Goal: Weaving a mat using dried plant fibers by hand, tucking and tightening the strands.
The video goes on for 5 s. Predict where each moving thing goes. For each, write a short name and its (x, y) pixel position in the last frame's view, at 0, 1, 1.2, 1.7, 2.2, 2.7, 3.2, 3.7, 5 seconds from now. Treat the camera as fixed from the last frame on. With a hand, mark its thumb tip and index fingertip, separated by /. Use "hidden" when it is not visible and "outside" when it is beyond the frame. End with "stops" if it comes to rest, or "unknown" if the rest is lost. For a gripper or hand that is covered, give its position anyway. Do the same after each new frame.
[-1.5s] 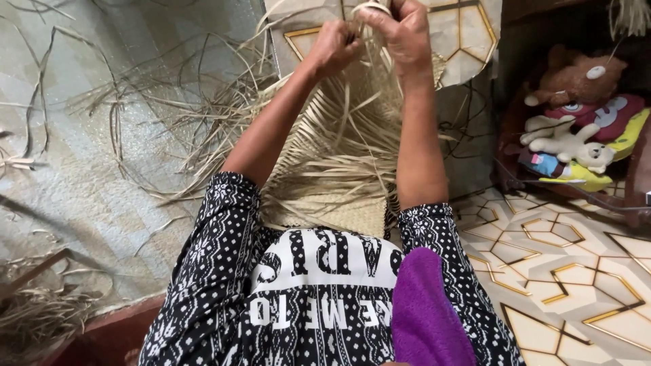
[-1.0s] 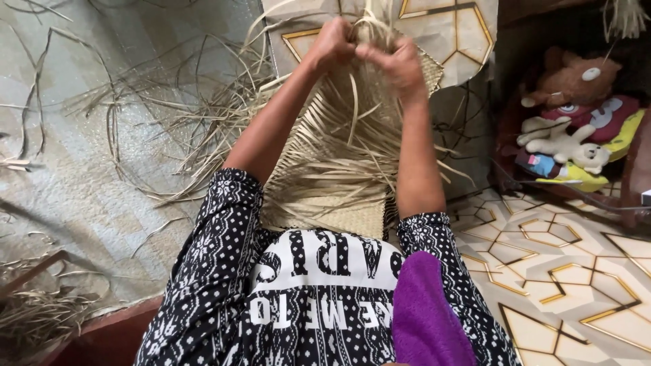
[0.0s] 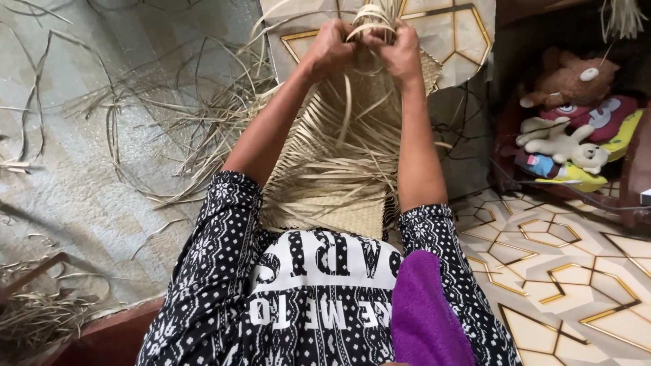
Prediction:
left hand: (357, 50)/(363, 54) (357, 44)/(361, 48) (351, 45)/(360, 47) (364, 44)/(364, 44) (360, 45)/(360, 51) (357, 42)/(361, 41) (359, 35)/(360, 33) (359, 37)/(362, 23) (370, 36)/(367, 31)
right hand: (364, 43)/(369, 35) (370, 27)/(373, 20) (368, 39)/(372, 32) (380, 49)/(388, 60) (373, 28)/(376, 21) (370, 42)/(374, 35) (381, 43)/(392, 52) (380, 33)/(378, 32) (388, 47)/(405, 42)

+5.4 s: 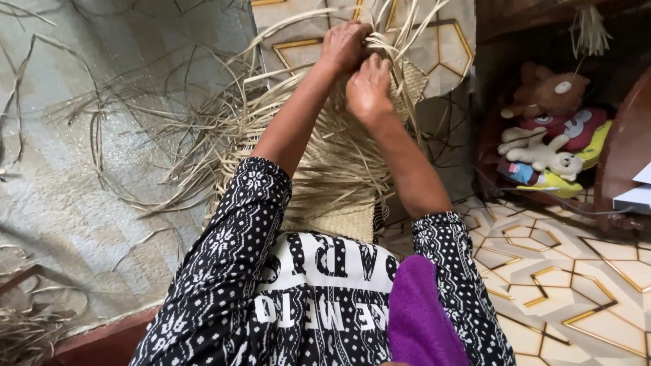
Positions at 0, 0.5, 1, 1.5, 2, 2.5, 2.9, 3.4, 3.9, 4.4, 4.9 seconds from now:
right hand: (356, 89)/(368, 78) (348, 106)/(362, 95) (335, 120)/(367, 73) (380, 127)/(411, 104) (394, 199)/(382, 178) (370, 218)/(363, 202) (376, 207)/(368, 196) (387, 204)/(378, 197) (384, 219)/(364, 211) (403, 79)/(397, 72) (357, 52)/(362, 46)

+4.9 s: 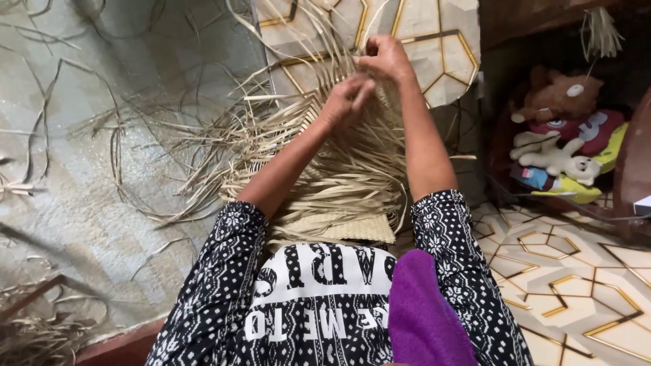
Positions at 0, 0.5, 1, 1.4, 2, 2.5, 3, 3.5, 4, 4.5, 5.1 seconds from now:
partly woven straw mat: (334, 155) (344, 149) (341, 148) (343, 150) (345, 152) stops
left hand: (369, 83)/(371, 91) (357, 44)/(357, 40) (352, 28)/(347, 34) (360, 38)/(355, 37) (373, 37)/(372, 42) (370, 39)/(371, 37) (359, 43)/(374, 35) (381, 46)/(382, 43) (365, 43)/(367, 48) (367, 52)/(363, 50) (366, 56)/(360, 45)
right hand: (363, 64)/(368, 57) (363, 58)/(365, 52) (370, 49)/(369, 48) (369, 51)/(370, 45) (374, 49)/(374, 41) (371, 49)/(380, 47) (376, 48)/(376, 42) (372, 52)/(374, 41) (378, 48)/(380, 41) (381, 56)/(379, 47) (376, 58)/(377, 51)

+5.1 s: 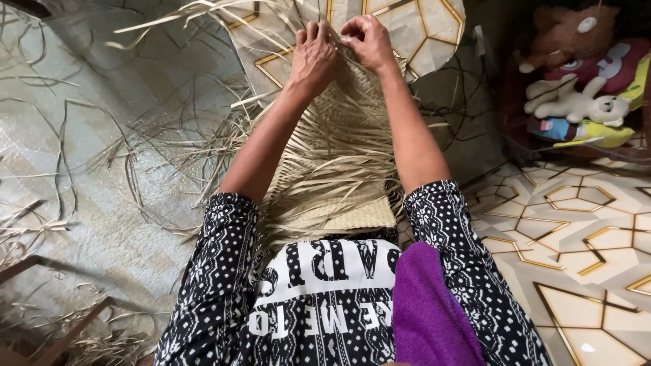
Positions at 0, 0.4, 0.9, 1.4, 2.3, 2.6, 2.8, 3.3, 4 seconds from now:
left hand: (332, 42)/(325, 32) (332, 54)/(327, 49) (197, 101)/(197, 112) (222, 76)/(223, 77) (285, 82)/(295, 82) (284, 82)/(294, 86) (284, 81)/(299, 80) (289, 84)/(301, 77) (299, 75)/(297, 82)
right hand: (345, 41)/(344, 34) (340, 44)/(346, 36) (338, 47)/(345, 40) (337, 47)/(342, 40) (340, 38)/(339, 35) (340, 43)/(340, 37) (344, 36)/(340, 36) (293, 67)/(292, 65) (311, 79)/(309, 75)

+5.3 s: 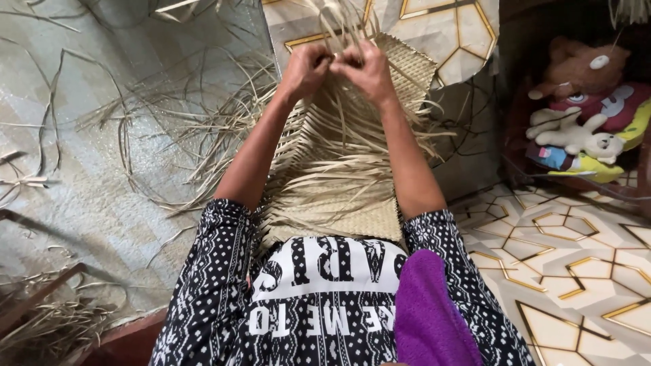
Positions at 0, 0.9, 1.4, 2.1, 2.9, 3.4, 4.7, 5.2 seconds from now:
left hand: (328, 62)/(330, 67) (340, 59)/(335, 63) (334, 60)/(338, 62) (338, 57)/(342, 63) (341, 56)/(349, 59) (343, 53)/(345, 60) (351, 55)/(353, 59) (355, 54)/(358, 60)
right hand: (331, 69)/(337, 63) (347, 46)/(343, 45) (339, 52)/(344, 44) (355, 71)/(357, 74) (345, 48)/(350, 40) (362, 43)/(364, 54) (358, 64)/(364, 59) (367, 61)/(368, 63)

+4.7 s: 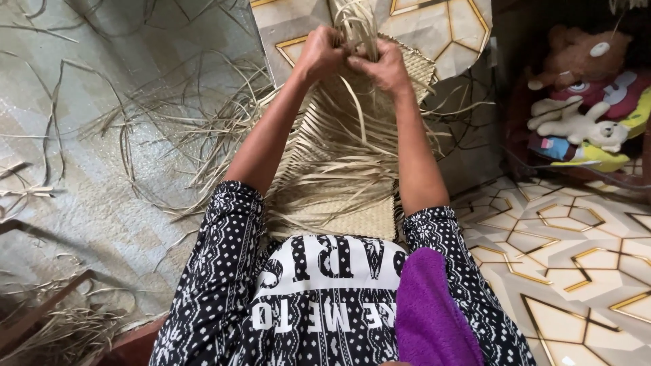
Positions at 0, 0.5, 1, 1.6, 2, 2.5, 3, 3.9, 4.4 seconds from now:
left hand: (345, 53)/(348, 57) (349, 51)/(352, 57) (351, 48)/(353, 55) stops
right hand: (352, 61)/(357, 55) (361, 58)/(363, 59) (360, 27)/(360, 15) (363, 46)/(366, 46) (366, 55)/(369, 62) (366, 45)/(364, 49) (363, 39)/(363, 36) (377, 59)/(376, 52) (371, 37)/(371, 25)

